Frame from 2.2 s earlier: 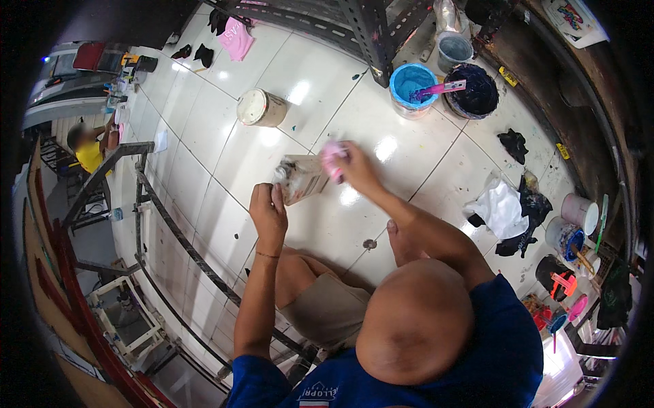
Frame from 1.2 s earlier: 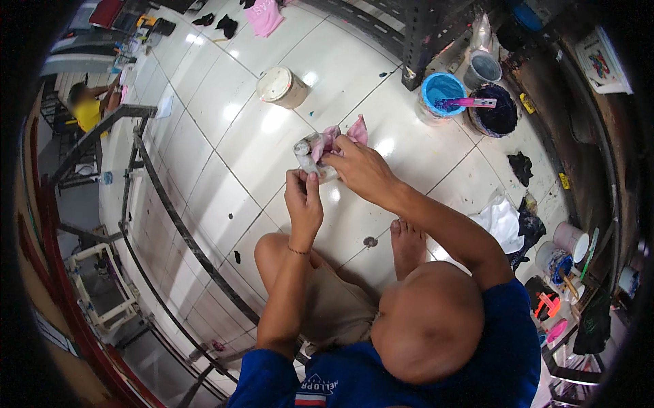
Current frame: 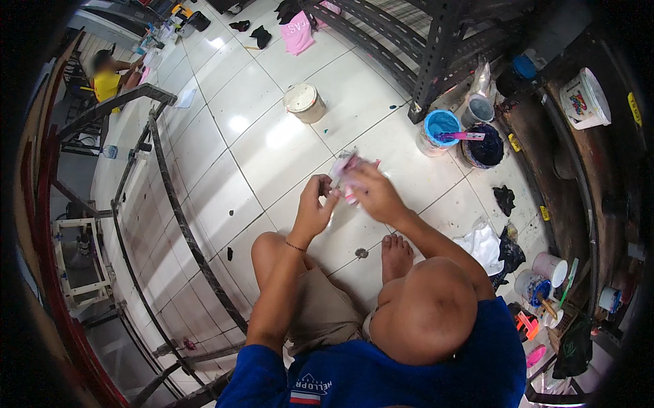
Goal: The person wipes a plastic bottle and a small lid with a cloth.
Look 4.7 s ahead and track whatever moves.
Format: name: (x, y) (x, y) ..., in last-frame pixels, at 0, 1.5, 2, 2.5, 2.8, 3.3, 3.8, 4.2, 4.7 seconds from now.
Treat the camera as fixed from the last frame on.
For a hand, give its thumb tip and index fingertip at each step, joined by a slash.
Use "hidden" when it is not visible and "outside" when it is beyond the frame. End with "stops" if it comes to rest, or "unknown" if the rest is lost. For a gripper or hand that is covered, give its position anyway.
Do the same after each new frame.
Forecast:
small plastic jerrycan with white and black label: (343, 173) (355, 164) (360, 158) (354, 162) (360, 166) (363, 165) (359, 162) (347, 157) (333, 170)
pink wiping cloth: (350, 175) (372, 165) (358, 153) (348, 142) (356, 137) (363, 142) (392, 178) (365, 146) (342, 148)
left hand: (334, 190)/(328, 184) (366, 174)/(338, 150) (369, 177)/(347, 147) (372, 180)/(356, 154) (370, 183)/(358, 150) (366, 186)/(354, 140) (356, 182)/(339, 166) (325, 153)/(320, 159) (299, 165)/(300, 174)
right hand: (353, 188)/(345, 178) (363, 176)/(374, 169) (363, 154)/(361, 147) (349, 146)/(354, 140) (350, 137)/(362, 135) (355, 129)/(367, 135) (390, 173)/(391, 181) (367, 150)/(368, 153) (353, 152)/(353, 148)

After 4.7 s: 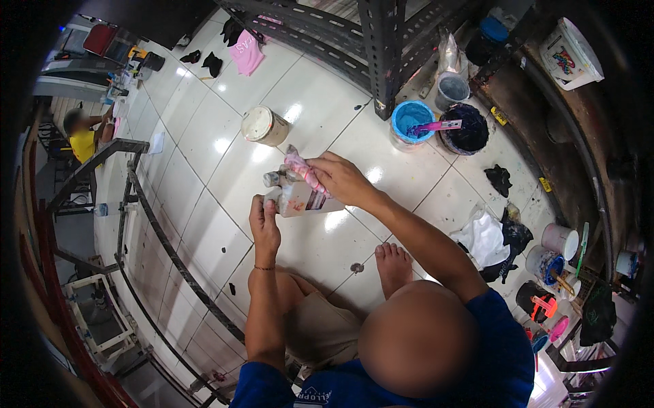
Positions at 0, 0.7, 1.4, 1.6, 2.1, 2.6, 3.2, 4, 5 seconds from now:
small plastic jerrycan with white and black label: (305, 195) (232, 177) stops
pink wiping cloth: (306, 172) (367, 210) (348, 216) stops
left hand: (267, 200)/(271, 206) (212, 185)/(214, 195) (269, 191)/(263, 189) (313, 169)/(310, 168) (339, 164)/(334, 166) (339, 166)/(333, 165) (336, 149)/(333, 152) (347, 147)/(338, 149) (345, 141)/(335, 145)
right hand: (319, 173)/(318, 167) (372, 206)/(373, 200) (392, 228)/(395, 213) (462, 184)/(456, 177) (448, 58)/(457, 56) (473, 25)/(484, 32) (482, 47)/(487, 50) (517, 37)/(523, 43) outside

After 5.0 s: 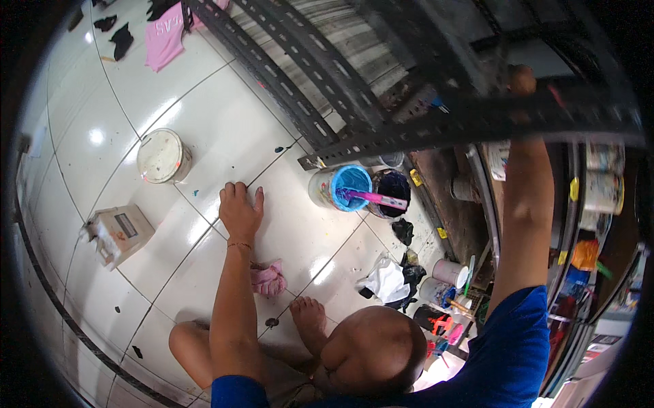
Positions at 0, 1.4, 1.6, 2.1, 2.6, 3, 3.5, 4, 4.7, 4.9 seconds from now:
pink wiping cloth: (268, 278) (268, 278) (268, 278) (270, 247) (253, 210) (258, 226) (274, 224) (268, 228) (283, 234) (277, 228)
plastic jerrycan with colourful blue label: (493, 73) (236, 224) (239, 214) (221, 200) (220, 196) (218, 209) (226, 218) (223, 220) (228, 219) (220, 228)
left hand: (258, 188)/(245, 190) (237, 242)/(218, 212) (239, 232)/(220, 206) (241, 231)/(217, 210) (253, 231)/(229, 215) (250, 237)/(228, 222) (250, 241)/(234, 225) (250, 241)/(231, 228) (232, 244)/(226, 224) (221, 248)/(212, 231)
right hand: (505, 73)/(508, 81) (255, 227)/(257, 206) (258, 211)/(262, 194) (273, 252)/(269, 240) (251, 232)/(247, 216) (256, 230)/(254, 221) (267, 237)/(267, 230) (264, 229)/(265, 224) (286, 244)/(289, 232) (282, 253)/(282, 229)

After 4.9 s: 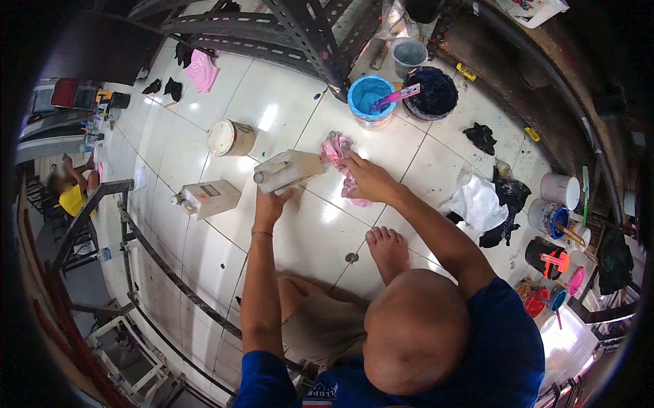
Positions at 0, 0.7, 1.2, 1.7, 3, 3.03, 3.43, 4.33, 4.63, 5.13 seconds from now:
pink wiping cloth: (340, 160) (308, 166) (299, 162) (285, 148) (297, 156) (291, 154) (288, 203) (290, 155) (313, 170) (321, 189)
plastic jerrycan with colourful blue label: (289, 170) (284, 162) (283, 155) (287, 159) (282, 169) (281, 173) (300, 198) (308, 173) stops
left hand: (293, 187)/(283, 175) (277, 169)/(259, 163) (284, 163)/(263, 151) (280, 165)/(260, 153) (270, 174)/(271, 166) (272, 178)/(270, 169) (290, 221)/(277, 199) (302, 177)/(288, 164) (302, 174)/(287, 166) (298, 179)/(282, 164)
right hand: (352, 183)/(345, 159) (306, 168)/(308, 151) (291, 162)/(299, 143) (297, 152)/(294, 135) (305, 157)/(308, 149) (302, 156)/(304, 148) (296, 187)/(298, 182) (301, 148)/(293, 144) (320, 178)/(316, 166) (324, 198)/(319, 185)

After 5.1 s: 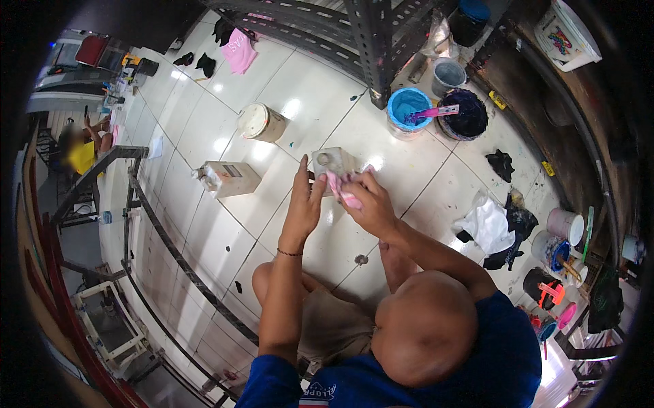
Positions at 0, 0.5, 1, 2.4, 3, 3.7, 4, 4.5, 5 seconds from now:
pink wiping cloth: (343, 189) (379, 182) (356, 163) (362, 188) (362, 188) (343, 166) (358, 186) (359, 187) (352, 185)
plastic jerrycan with colourful blue label: (333, 166) (336, 169) (305, 170) (203, 161) (201, 163) (325, 181) (276, 186) (248, 159) (240, 171)
left hand: (322, 175)/(307, 158) (322, 189)/(331, 177) (281, 144)/(273, 148) (96, 96)/(122, 115) (99, 100)/(121, 119) (307, 168)/(299, 178) (265, 190)/(256, 183) (219, 165)/(225, 157) (219, 178)/(216, 171)
right hand: (344, 198)/(342, 184) (383, 181)/(382, 172) (359, 169)/(355, 160) (367, 188)/(372, 175) (368, 189)/(373, 176) (342, 177)/(344, 163) (362, 189)/(366, 177) (359, 192)/(364, 180) (355, 194)/(359, 180)

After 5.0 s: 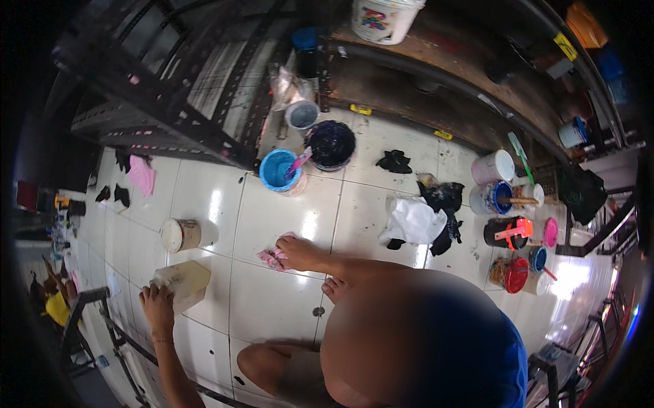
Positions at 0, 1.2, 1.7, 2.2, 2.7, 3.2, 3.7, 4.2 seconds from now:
small plastic jerrycan with white and black label: hidden hidden (182, 321) (202, 371) (205, 383) (187, 386) stops
pink wiping cloth: (275, 255) (281, 257) (279, 259) (285, 249) (284, 256) (277, 262) (246, 275) (246, 275)
plastic jerrycan with colourful blue label: (184, 285) (178, 282) (180, 294) (193, 352) (198, 365) stops
left hand: (170, 298)/(164, 293) (164, 288)/(159, 298) (160, 308)/(162, 308) (183, 361)/(184, 365) (188, 375)/(191, 381) (272, 366)/(277, 374) (275, 361)/(279, 371) (236, 332)/(236, 341)
right hand: (281, 262)/(279, 248) (285, 254)/(284, 243) (284, 254)/(283, 242) (287, 244)/(286, 232) (287, 250)/(286, 240) (291, 268)/(278, 243) (262, 250)/(259, 228) (416, 388)/(397, 313)

